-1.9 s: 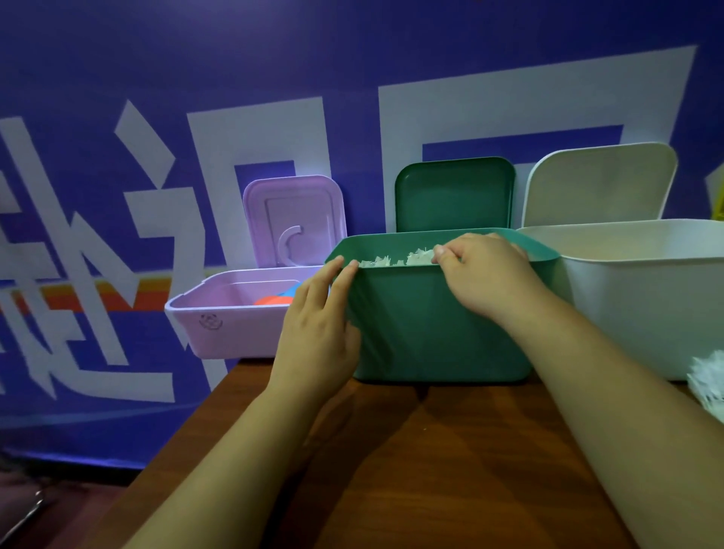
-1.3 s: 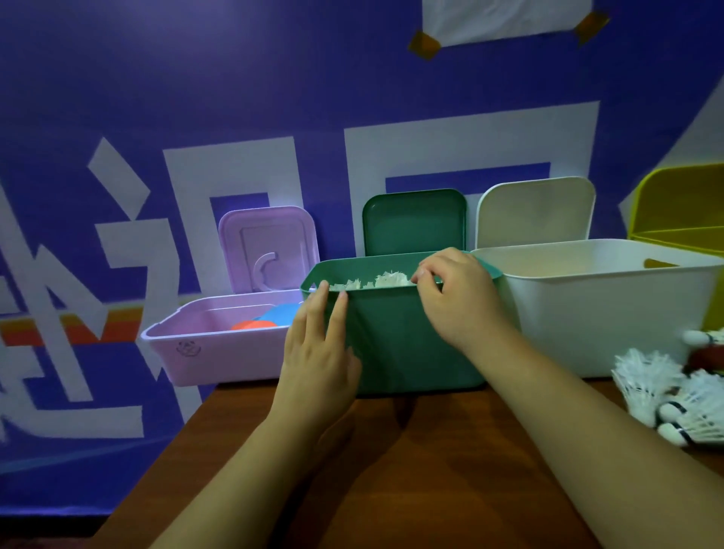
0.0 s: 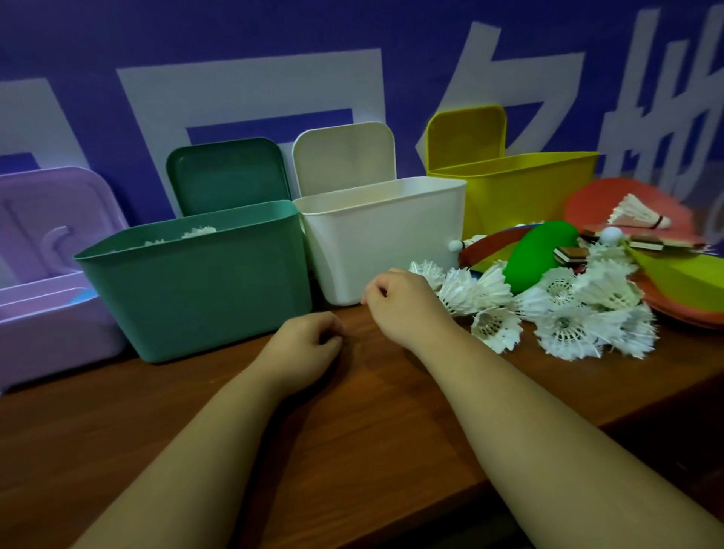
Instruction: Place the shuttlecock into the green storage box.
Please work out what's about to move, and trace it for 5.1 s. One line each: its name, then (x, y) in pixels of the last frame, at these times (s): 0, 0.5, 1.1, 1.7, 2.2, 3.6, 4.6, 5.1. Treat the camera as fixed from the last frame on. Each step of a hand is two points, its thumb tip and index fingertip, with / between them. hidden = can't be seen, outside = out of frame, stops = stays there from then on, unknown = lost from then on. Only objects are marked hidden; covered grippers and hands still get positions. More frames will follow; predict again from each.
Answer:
white feather shuttlecock: (458, 292) (458, 292) (458, 292) (454, 298) (437, 289) hidden hidden hidden
white feather shuttlecock: (496, 328) (496, 328) (496, 328) (496, 328) (478, 319) (279, 224) hidden hidden
white feather shuttlecock: (490, 289) (490, 289) (490, 289) (490, 289) (472, 286) (315, 335) (315, 335) (326, 341)
left hand: (337, 336)/(348, 335) (364, 340)/(374, 340) (381, 344)/(391, 323) (460, 330)/(435, 291) (427, 296)/(419, 289) (204, 293)/(190, 249) (212, 301)/(199, 247) (322, 353)/(331, 312)
right hand: (377, 286)/(374, 307) (396, 281)/(391, 279) (439, 254)/(436, 253) (503, 316)/(498, 291) (494, 300)/(488, 295) (314, 237)/(311, 207) (320, 244)/(307, 242) (373, 300)/(377, 297)

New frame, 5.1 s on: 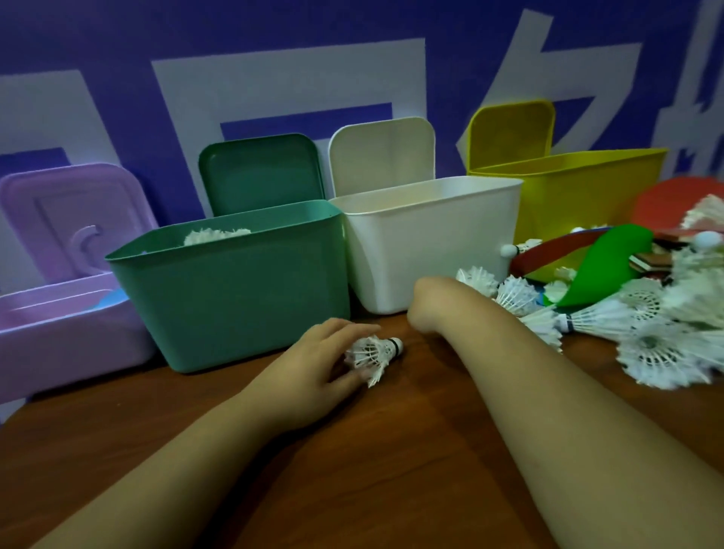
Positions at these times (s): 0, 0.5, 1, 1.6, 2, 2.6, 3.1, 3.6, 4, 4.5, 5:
white feather shuttlecock: (373, 355) (360, 362) (338, 336) (276, 259) (220, 220) (180, 237) stops
white feather shuttlecock: (476, 281) (415, 282) (361, 283) (339, 263) (335, 260) (331, 199) (295, 218) stops
white feather shuttlecock: hidden hidden (370, 313) (363, 323) (363, 323) (363, 323) (363, 323) (363, 323) (382, 332) (383, 294) (258, 181)
white feather shuttlecock: (516, 295) (516, 295) (516, 295) (516, 295) (516, 295) (516, 295) (516, 295) (483, 292) (455, 288) (418, 284) (389, 281)
left hand: (373, 370)/(381, 323) (352, 359)/(357, 344) (322, 328)/(323, 334) (248, 260)/(253, 241) (235, 247)/(193, 199) (271, 323)/(274, 294) (272, 326)/(277, 301) (356, 337)/(363, 285) (383, 307)/(370, 275) (380, 311)/(374, 304) (274, 239)/(258, 209)
right hand: (422, 310)/(424, 305) (443, 305)/(452, 281) (381, 278)/(374, 280) (362, 256)/(356, 256) (359, 251)/(354, 251) (342, 204)/(340, 204) (345, 247)/(327, 229) (471, 293)/(475, 283) (488, 314)/(505, 284) (417, 280)/(419, 262) (393, 289)/(395, 281)

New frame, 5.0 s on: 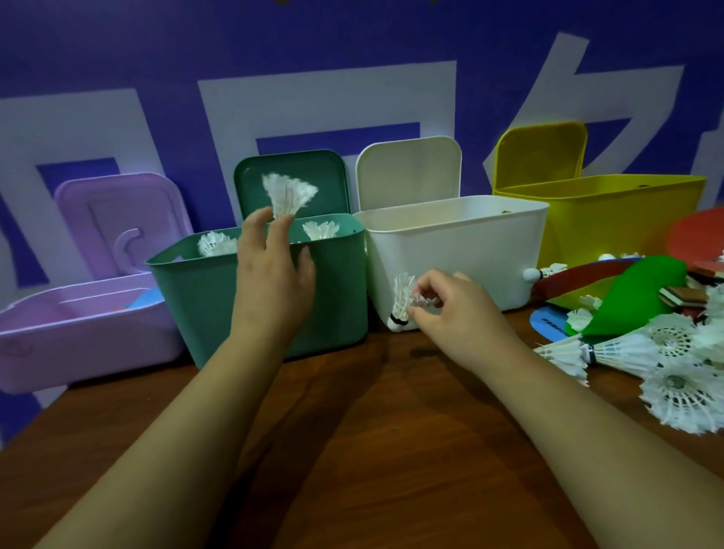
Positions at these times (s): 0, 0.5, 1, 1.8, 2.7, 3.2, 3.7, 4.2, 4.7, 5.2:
white feather shuttlecock: (287, 196) (264, 234) (264, 234) (264, 234) (264, 234) (264, 234) (264, 234) hidden hidden hidden
white feather shuttlecock: (407, 300) (376, 230) hidden hidden hidden hidden hidden hidden hidden hidden
white feather shuttlecock: (566, 357) (566, 357) (566, 357) (547, 357) (520, 349) (521, 349) (482, 305) (322, 196) (257, 237) (238, 235)
white feather shuttlecock: (626, 352) (626, 352) (626, 352) hidden hidden (579, 352) (517, 361) (404, 321) (388, 303) (330, 201)
left hand: (300, 253)/(287, 224) (291, 289)/(280, 235) (288, 297)/(282, 237) (511, 394)/(505, 351) (523, 366)/(505, 342) (520, 364)/(506, 337) (484, 318)/(469, 302) (319, 229)/(333, 218) (257, 309)/(262, 240) (234, 305)/(210, 243)
right hand: (411, 308)/(414, 300) (393, 249)/(399, 244) (357, 265)/(344, 237) (572, 351)/(566, 348) (584, 358)/(565, 333) (623, 371)/(606, 339) (574, 359)/(545, 360) (434, 308)/(421, 297) (393, 317)/(394, 282) (335, 220)/(335, 195)

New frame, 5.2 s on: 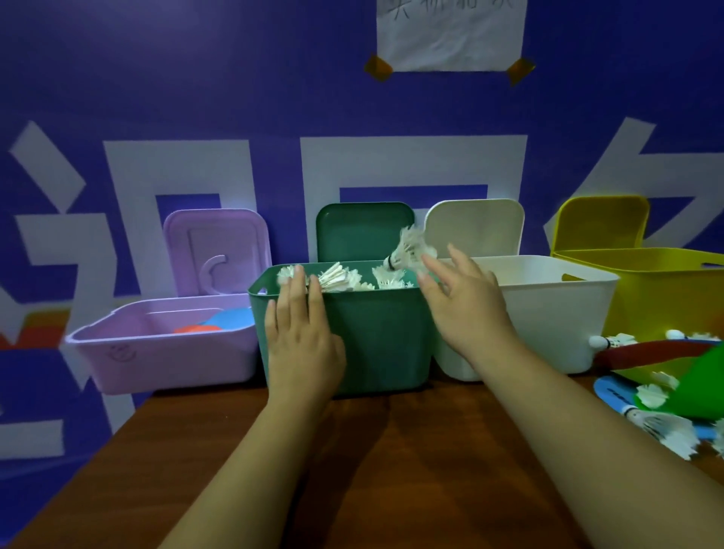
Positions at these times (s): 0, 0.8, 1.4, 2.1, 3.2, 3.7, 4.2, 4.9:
white feather shuttlecock: (664, 430) (664, 430) (664, 430) (664, 430) (539, 410) (410, 396) (402, 326) hidden
white feather shuttlecock: outside outside outside outside (625, 469) (472, 398) (433, 399) (427, 388)
left hand: (322, 339)/(309, 282) (360, 289)/(340, 294) (442, 322)/(446, 316) (692, 425)/(662, 388) (507, 403)/(526, 402) (384, 394)/(402, 395) (382, 324)/(388, 327) (330, 336)/(338, 304)
right hand: (426, 274)/(424, 252) (458, 350)/(442, 351) (536, 335)/(515, 325) outside (628, 474)/(673, 472) (463, 381)/(499, 405) (465, 402)/(447, 396) (456, 401)/(442, 384)

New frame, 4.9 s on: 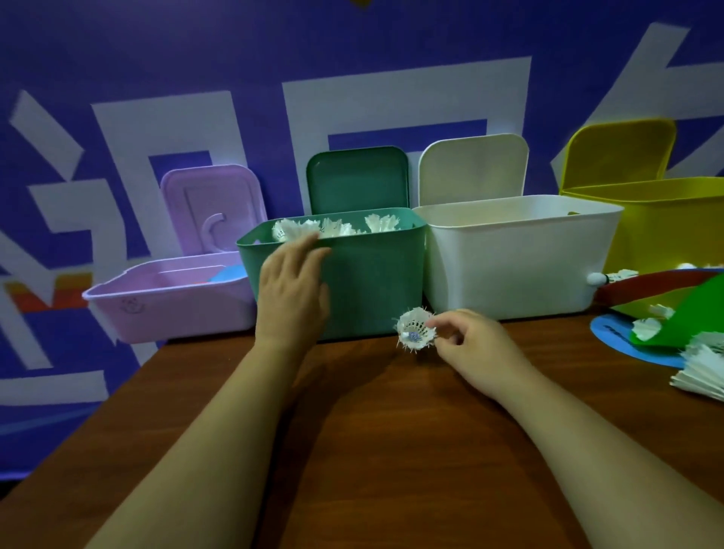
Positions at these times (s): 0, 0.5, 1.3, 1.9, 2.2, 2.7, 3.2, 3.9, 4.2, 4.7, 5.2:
white feather shuttlecock: (415, 329) (419, 223) hidden hidden hidden hidden hidden hidden hidden hidden hidden
white feather shuttlecock: (701, 375) (701, 375) (701, 375) (701, 375) (701, 375) (644, 360) (612, 351) (565, 338) (487, 345) (409, 347) (402, 332)
white feather shuttlecock: (708, 346) (708, 346) (708, 346) (708, 346) (708, 346) (708, 346) outside (633, 334) (599, 335) (563, 339) (472, 296)
left hand: (313, 280)/(319, 250) (380, 343)/(392, 346) (419, 361)/(435, 353) (535, 337)/(530, 335) (540, 346)/(550, 340) (637, 402)/(635, 342) (609, 360)/(599, 350) (568, 353)/(567, 347) (490, 357)/(483, 354) (405, 363)/(394, 360) (397, 346)/(389, 345)
right hand: (438, 339)/(425, 323) (438, 231)/(438, 228) (520, 316)/(505, 319) (619, 309)/(603, 306) (643, 307)/(652, 290) (623, 372)/(672, 325) (719, 374)/(722, 346) (683, 352)/(674, 321) (637, 354)/(633, 349) (598, 365)/(592, 357) (495, 307)/(494, 304)

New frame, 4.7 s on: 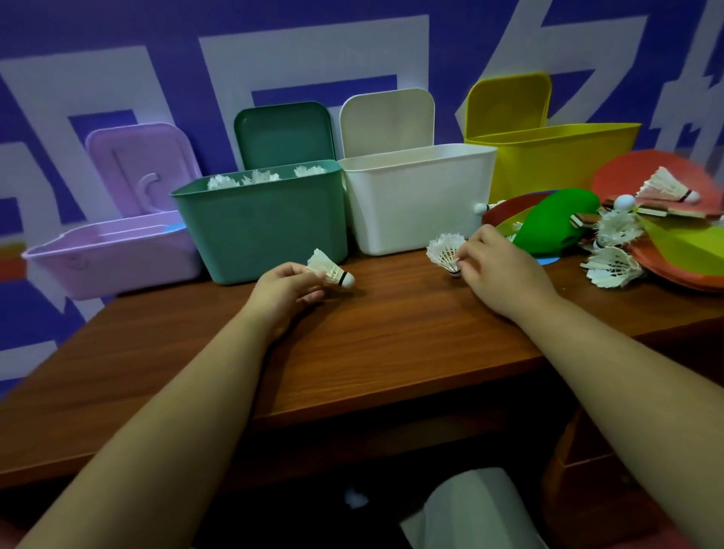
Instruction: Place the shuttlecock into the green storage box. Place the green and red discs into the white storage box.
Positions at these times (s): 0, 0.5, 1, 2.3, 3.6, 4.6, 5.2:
white feather shuttlecock: (329, 269) (325, 260) (230, 156) (262, 176) stops
white feather shuttlecock: (447, 252) (374, 223) (304, 138) hidden hidden hidden hidden
green flexible disc: (554, 221) (554, 221) (554, 221) (554, 221) (565, 204) (475, 212) (443, 217)
left hand: (323, 279)/(314, 277) (316, 266)/(310, 266) (222, 168)/(214, 163) (379, 226)/(386, 226) (442, 262)/(440, 261) (433, 222)/(439, 236) (408, 241)/(418, 232)
right hand: (461, 263)/(459, 259) (384, 225)/(385, 224) (315, 144)/(311, 141) (460, 230)/(448, 228) (529, 224)/(560, 200) (500, 194)/(512, 179) (510, 195)/(498, 204)

